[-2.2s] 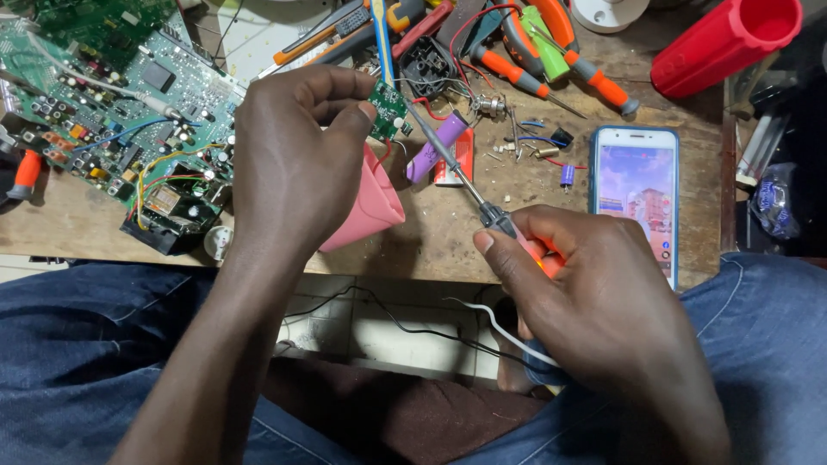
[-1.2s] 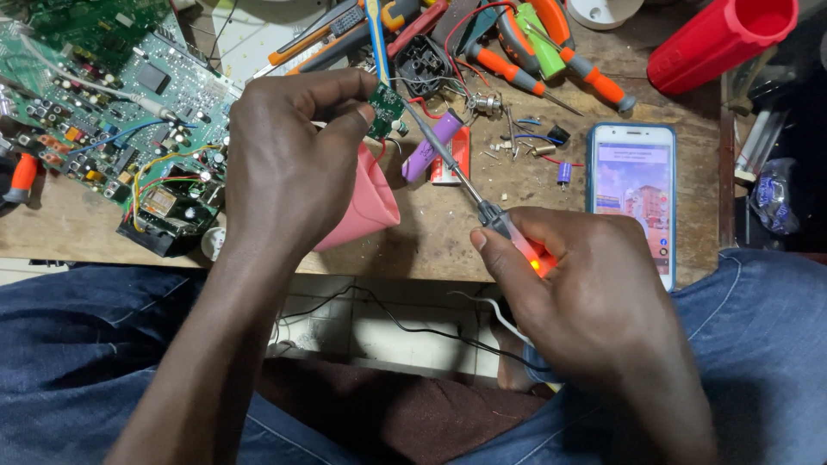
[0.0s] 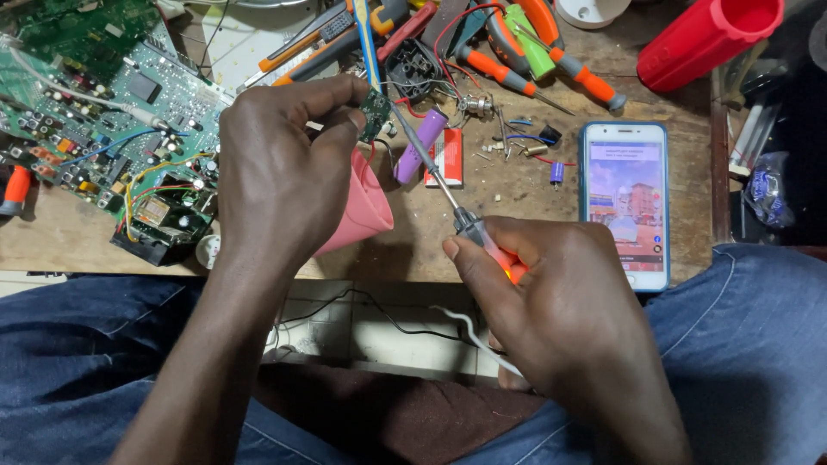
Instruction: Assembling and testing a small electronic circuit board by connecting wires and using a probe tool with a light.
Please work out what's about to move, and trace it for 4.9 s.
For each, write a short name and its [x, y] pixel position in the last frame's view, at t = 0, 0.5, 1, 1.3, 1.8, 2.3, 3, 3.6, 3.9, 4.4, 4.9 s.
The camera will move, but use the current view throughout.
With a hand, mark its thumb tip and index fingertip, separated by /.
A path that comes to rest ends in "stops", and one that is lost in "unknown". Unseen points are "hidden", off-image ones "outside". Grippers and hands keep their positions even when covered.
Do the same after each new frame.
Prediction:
soldering iron with lit orange handle: [470, 226] [473, 221] [472, 222] [467, 224] [462, 220] [471, 218] [468, 222] [469, 221] [478, 206] [476, 219] [473, 222]
right hand: [455, 244]/[508, 302] [463, 241]/[519, 281] [457, 237]/[511, 294] [451, 234]/[480, 304] [454, 229]/[468, 307] [464, 232]/[482, 310] [458, 233]/[479, 310] [460, 232]/[477, 310] [468, 214]/[479, 293] [467, 231]/[485, 312] [463, 235]/[483, 309]

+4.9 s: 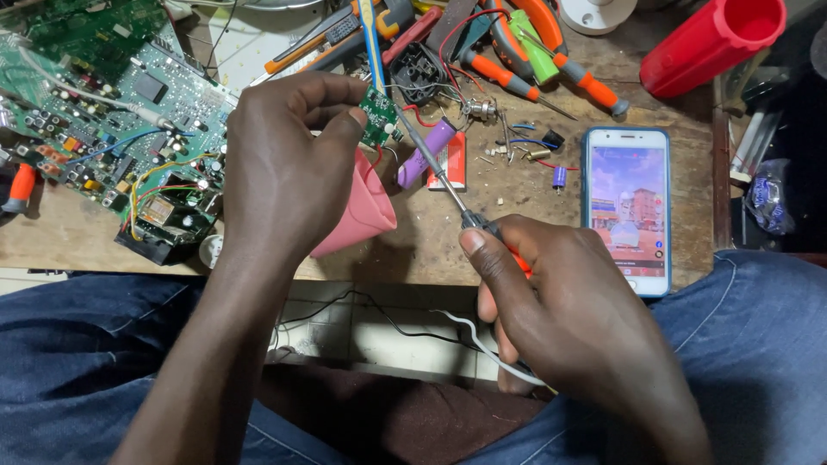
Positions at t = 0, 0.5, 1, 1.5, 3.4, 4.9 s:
soldering iron with lit orange handle: [478, 223] [485, 227] [463, 227] [456, 206] hidden [525, 116]
small green circuit board: [377, 116] [382, 117] [379, 115] [383, 114] [383, 115] [426, 154]
purple cylindrical battery: [425, 154] [426, 152] [427, 147] [431, 151] [421, 152] [398, 103]
pink plastic casing: [360, 208] [362, 208] [363, 208] [361, 208] [376, 218] [386, 233]
left hand: [353, 115]/[367, 97] [358, 121]/[376, 92] [357, 115]/[369, 93] [356, 114]/[368, 97] [356, 123]/[363, 116] [409, 168]/[390, 139]
right hand: [467, 236]/[487, 310] [471, 240]/[505, 301] [449, 239]/[470, 315] [460, 206]/[427, 254] unknown

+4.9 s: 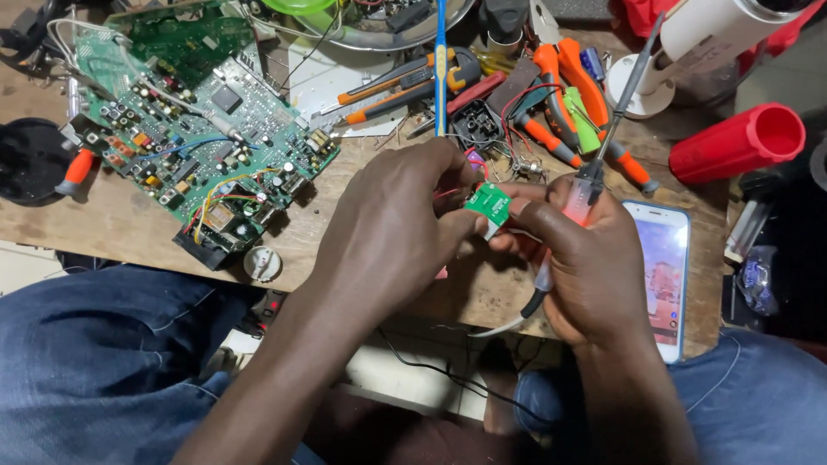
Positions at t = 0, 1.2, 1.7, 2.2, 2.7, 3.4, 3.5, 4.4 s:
soldering iron with lit orange handle: [585, 189] [603, 214] [565, 239] [555, 240] [550, 241] stops
small green circuit board: [488, 207] [479, 179] [452, 149] stops
purple cylindrical battery: [473, 159] [457, 134] [416, 110] stops
pink plastic casing: [441, 273] [442, 255] [419, 242] [426, 238] [429, 235] stops
left hand: [471, 217]/[460, 189] [464, 190]/[458, 165] [440, 160]/[430, 153] [441, 160]/[432, 150] stops
right hand: [514, 209]/[553, 223] [538, 238]/[566, 246] [553, 252]/[588, 314] [544, 255]/[586, 315] [545, 253]/[579, 318] [539, 251]/[565, 337] [542, 252]/[565, 338] [539, 251]/[580, 332]

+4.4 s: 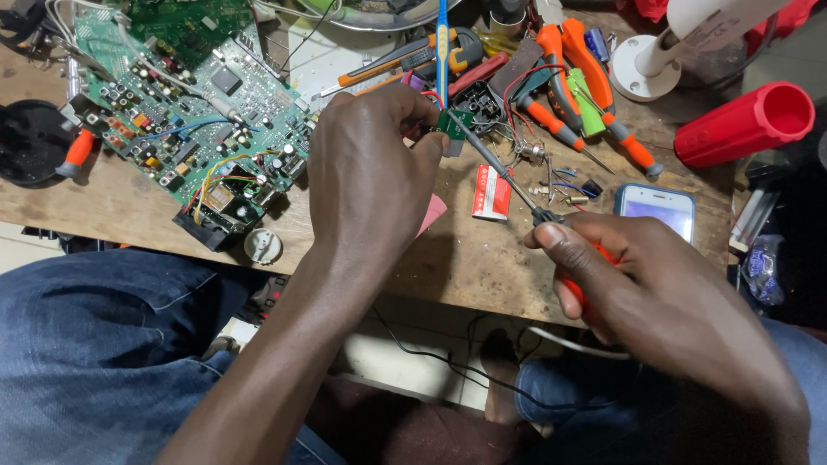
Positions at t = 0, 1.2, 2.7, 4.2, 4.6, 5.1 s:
purple cylindrical battery: [415, 83] [413, 90] hidden [407, 100] stops
left hand: [440, 141]/[438, 126] [441, 142]/[415, 73] [434, 145]/[435, 103] [432, 142]/[430, 96] stops
right hand: [539, 228]/[580, 309] [547, 230]/[590, 308] [540, 236]/[580, 307] [527, 233]/[565, 298] [539, 229]/[578, 303] [534, 233]/[576, 310]

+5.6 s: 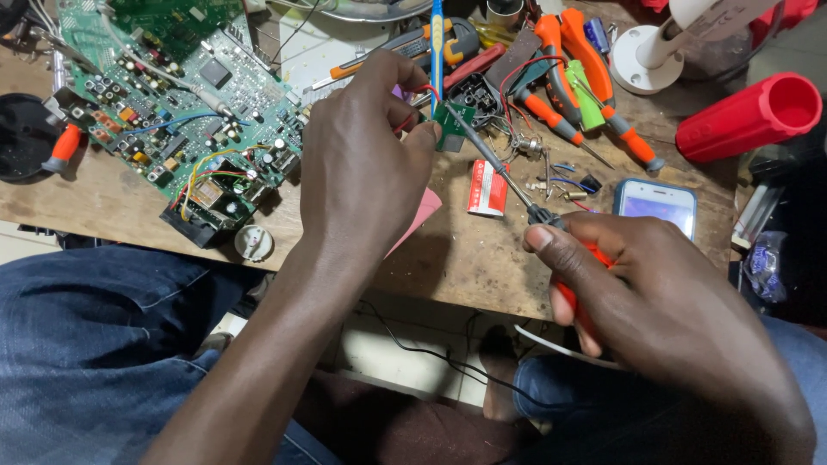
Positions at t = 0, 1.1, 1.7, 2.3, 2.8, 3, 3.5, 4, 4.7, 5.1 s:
soldering iron with lit orange handle: [544, 218] [554, 217] [546, 222] [553, 219] [554, 219] [551, 222] [550, 220] [528, 223] [619, 175] [610, 151]
small green circuit board: [452, 123] [454, 124] [453, 126] [453, 125] [453, 126] [454, 124] [452, 124] [452, 120] [456, 127] [467, 141]
purple cylindrical battery: [401, 93] [405, 92] [408, 94] [409, 94] [409, 96] [409, 96] [410, 97] [408, 95] [421, 101] [434, 118]
left hand: [428, 136]/[420, 94] [428, 135]/[432, 94] [429, 138]/[435, 94] [428, 136]/[436, 91] [429, 139]/[437, 95] [430, 141]/[433, 96] [432, 140]/[434, 98] [420, 135]/[431, 91] [419, 124]/[442, 81] [425, 137]/[444, 109]
right hand: [530, 229]/[567, 314] [540, 228]/[586, 299] [534, 232]/[573, 324] [540, 236]/[590, 304] [541, 235]/[585, 300] [536, 232]/[577, 314] [535, 236]/[576, 264] [514, 242]/[553, 275] [590, 182]/[610, 249] [560, 186]/[581, 190]

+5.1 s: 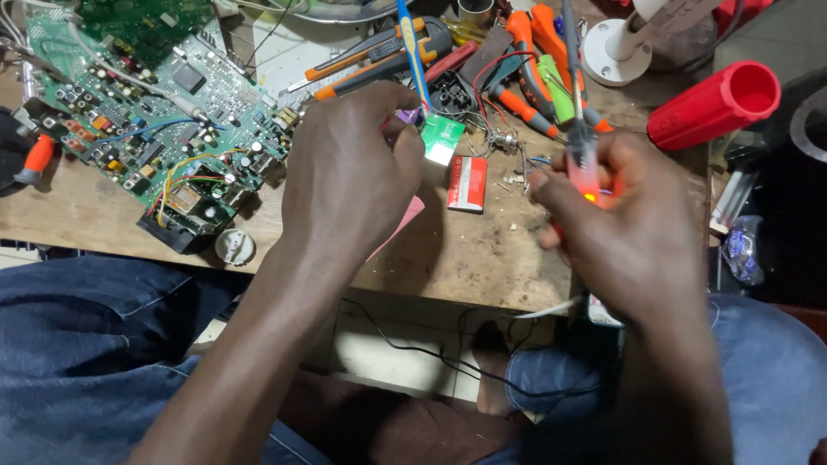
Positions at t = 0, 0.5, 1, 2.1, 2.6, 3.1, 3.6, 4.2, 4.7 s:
soldering iron with lit orange handle: [580, 142] [500, 102] [480, 108] [509, 103] [542, 109] [546, 109] [518, 122] [545, 133] [545, 142]
small green circuit board: [442, 137] [445, 144] [444, 145] [444, 146] [448, 142] [455, 151] [438, 148] [454, 166] [453, 172]
purple cylindrical battery: [408, 116] [406, 122] [406, 124] [404, 124] [402, 127] [399, 131] [415, 137] [432, 143] [435, 139]
pink plastic casing: [407, 214] [418, 215] [419, 216] [418, 217] [420, 218] [423, 218] [402, 220] [404, 229] [407, 238]
left hand: [401, 135]/[419, 106] [407, 141]/[418, 123] [407, 144]/[415, 126] [413, 142]/[419, 113] [448, 146]/[454, 127] [443, 120]/[445, 125] [421, 98]/[431, 94] [426, 135]/[433, 117] [420, 136]/[442, 121]
right hand: [534, 178]/[555, 181] [488, 122]/[516, 126] [489, 144]/[501, 135] [487, 123]/[508, 119] [475, 139]/[497, 133] [467, 139]/[503, 142] [458, 147]/[487, 150] [464, 154]/[502, 165] [466, 160]/[511, 170]

